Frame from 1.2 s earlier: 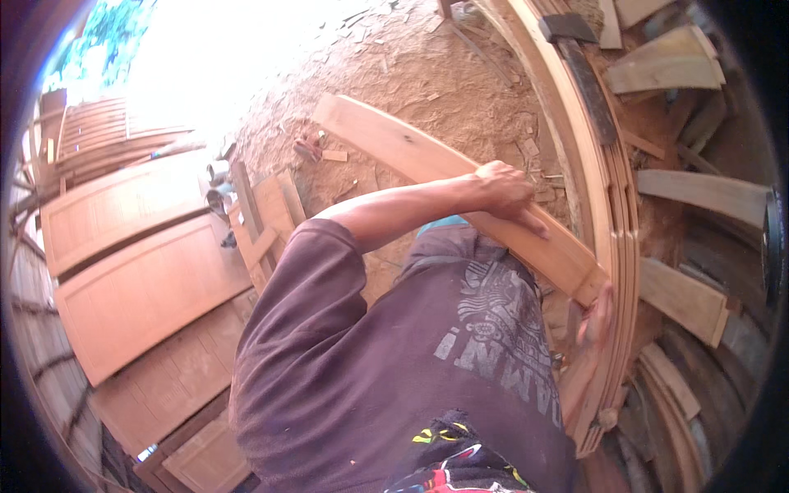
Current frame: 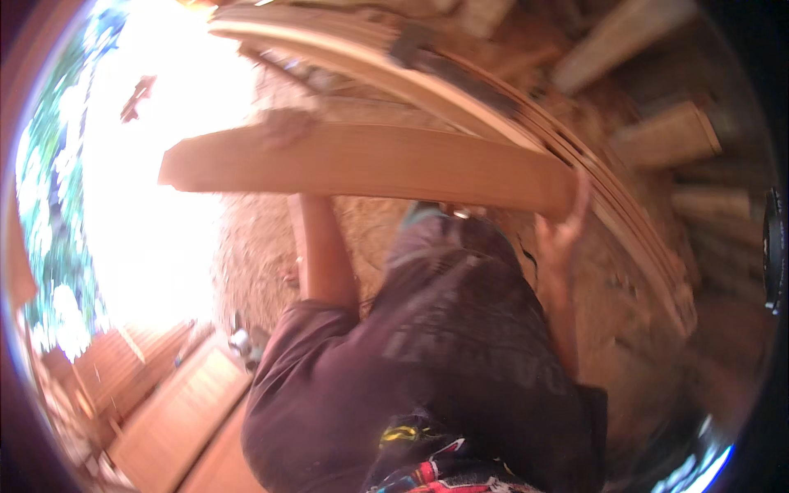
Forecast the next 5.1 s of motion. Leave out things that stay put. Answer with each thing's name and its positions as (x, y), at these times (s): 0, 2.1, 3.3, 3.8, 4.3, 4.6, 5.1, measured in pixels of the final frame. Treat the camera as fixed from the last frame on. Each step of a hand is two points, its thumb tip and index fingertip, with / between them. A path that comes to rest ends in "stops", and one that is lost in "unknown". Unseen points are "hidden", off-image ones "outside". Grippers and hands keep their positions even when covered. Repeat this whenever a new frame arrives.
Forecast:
wide wooden plank with tenon ends: (370, 163) (733, 166) (717, 236) (711, 254) (705, 236) (711, 200) (702, 123)
right hand: (535, 199)/(580, 172) (659, 163)/(665, 152) (678, 216)/(708, 202) (679, 231)/(701, 222) (671, 214)/(690, 202) (666, 184)/(680, 170) (639, 150)/(647, 134)

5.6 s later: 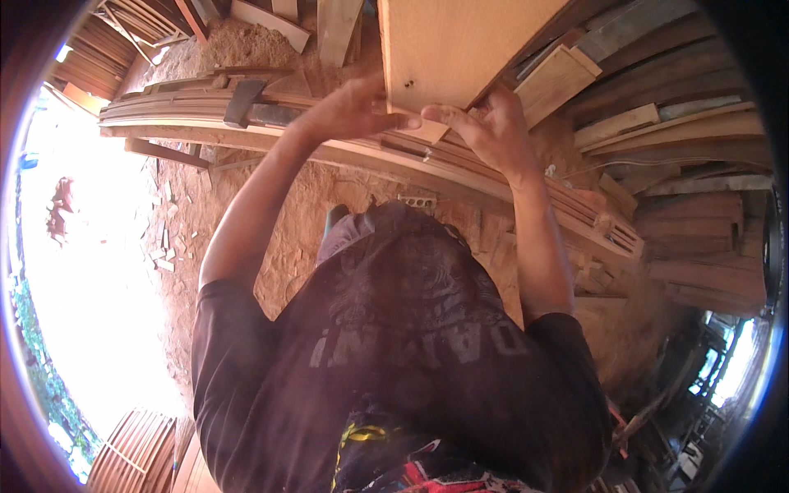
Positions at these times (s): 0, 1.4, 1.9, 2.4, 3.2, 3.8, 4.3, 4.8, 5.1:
wide wooden plank with tenon ends: (462, 52) (481, 59) outside (108, 323) (148, 301) (306, 213) (342, 188) (336, 187) (343, 189)
left hand: (411, 111)/(411, 77) outside unknown
right hand: (430, 111)/(441, 81) (623, 26)/outside (466, 146)/(474, 150) (467, 152)/(472, 154) (423, 144)/(423, 88) (303, 228)/(306, 211) (354, 194)/(365, 179) (345, 197)/(358, 184) (350, 198)/(369, 184)

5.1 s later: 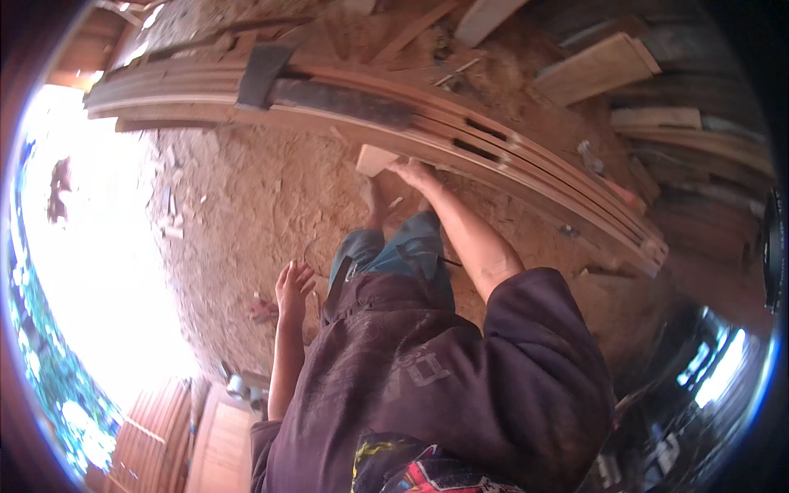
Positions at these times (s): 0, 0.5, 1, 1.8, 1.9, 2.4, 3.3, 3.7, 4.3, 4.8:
chisel with frayed wooden handle: (646, 250) (646, 250) (646, 250) (646, 250) (646, 250) (646, 250) (646, 250) (646, 250) (646, 250) (603, 257)
left hand: (292, 264)/(295, 261) (319, 203)/(320, 200) (499, 231)/(495, 225) (653, 274)/(664, 268) (653, 257)/(661, 245) (637, 234)/(641, 217) (643, 257)/(636, 239) (642, 257)/(635, 241) (643, 210)/(639, 223) (596, 247)/(588, 261)
right hand: (383, 168)/(402, 151) (457, 265)/(454, 268) (502, 282)/(501, 280) (543, 341)/(539, 337) (541, 348)/(535, 345) (596, 313)/(593, 312) (692, 180)/(686, 175) (667, 153)/(664, 153) (623, 82)/(620, 84) (604, 72)/(598, 73)

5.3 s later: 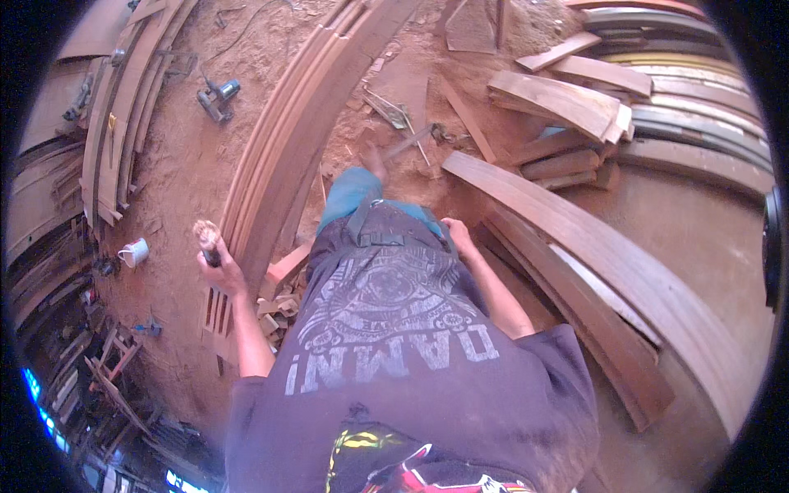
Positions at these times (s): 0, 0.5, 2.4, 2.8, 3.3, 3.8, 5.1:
chisel with frayed wooden handle: (211, 246) (223, 271) (220, 266) (224, 249) (231, 267) (218, 235) hidden
metal try square: (407, 143) hidden outside (192, 22) (215, 337) hidden hidden
left hand: (220, 241)/(215, 249) (230, 263)/(214, 272) (231, 255)/(222, 260) (229, 236)/(227, 245) (227, 212)/(221, 226) (219, 219)/(213, 231) (167, 285)/(169, 296)
right hand: (434, 232)/(436, 230) (462, 178)/(457, 182) (487, 2)/(481, 14) (273, 38)/(269, 45) (219, 285)/(218, 280) (245, 276)/(233, 273) (424, 149)/(428, 147)

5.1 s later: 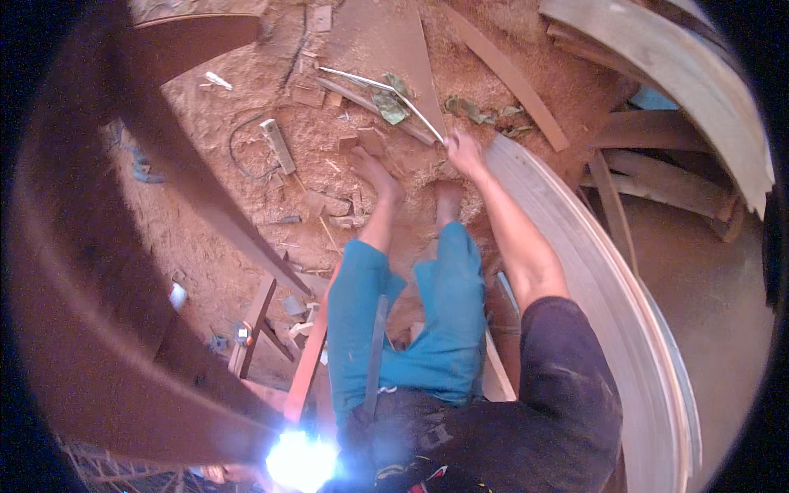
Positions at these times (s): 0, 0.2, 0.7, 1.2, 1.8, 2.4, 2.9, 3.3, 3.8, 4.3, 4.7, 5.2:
chisel with frayed wooden handle: hidden hidden (219, 459) (235, 421) (201, 469) outside hidden hidden hidden hidden hidden hidden
flat tapered dusty board: (388, 55) (388, 55) (465, 119) (510, 288) hidden hidden hidden hidden hidden hidden hidden hidden
left hand: (204, 444)/(210, 449) (200, 446)/(204, 450) (218, 440)/(215, 443) (227, 411)/(232, 419) (181, 461)/(193, 455) unknown
right hand: (444, 140)/(450, 130) (425, 106)/(441, 104) (487, 174)/(495, 174) (423, 270)/(430, 218) unknown

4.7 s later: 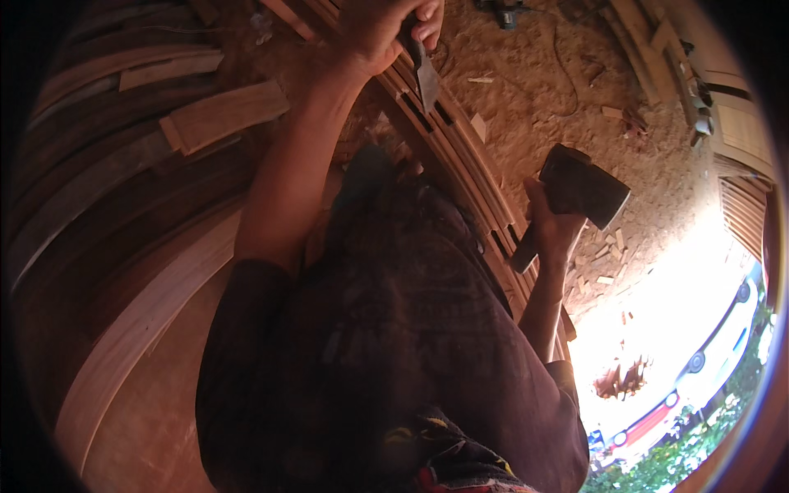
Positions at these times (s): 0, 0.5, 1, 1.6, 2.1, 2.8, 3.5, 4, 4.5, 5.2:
chisel with frayed wooden handle: (419, 55) (418, 47) (417, 49) (416, 48) (417, 58) (413, 58) (424, 66) (411, 79) (406, 92) (419, 76)
axe with dark handle: (567, 203) (560, 209) (553, 205) (552, 204) (574, 80) (554, 102) (558, 114) (545, 81) (527, 122) (545, 127)
left hand: outside outside/(450, 11) (469, 35)/(445, 47) (469, 41)/(439, 56) (465, 63)/(455, 58) (463, 61)/(448, 67) (470, 72)/(456, 72) (445, 94)/(446, 76) (450, 101)/(451, 75) (466, 80)/(454, 87)
right hand: (530, 181)/(538, 185) (525, 187)/(533, 194) (515, 184)/(523, 188) (512, 182)/(521, 188) (487, 80)/(501, 54) (490, 100)/(511, 78) (493, 109)/(518, 89) (472, 92)/(479, 77) (435, 125)/(443, 97) (500, 140)/(512, 133)

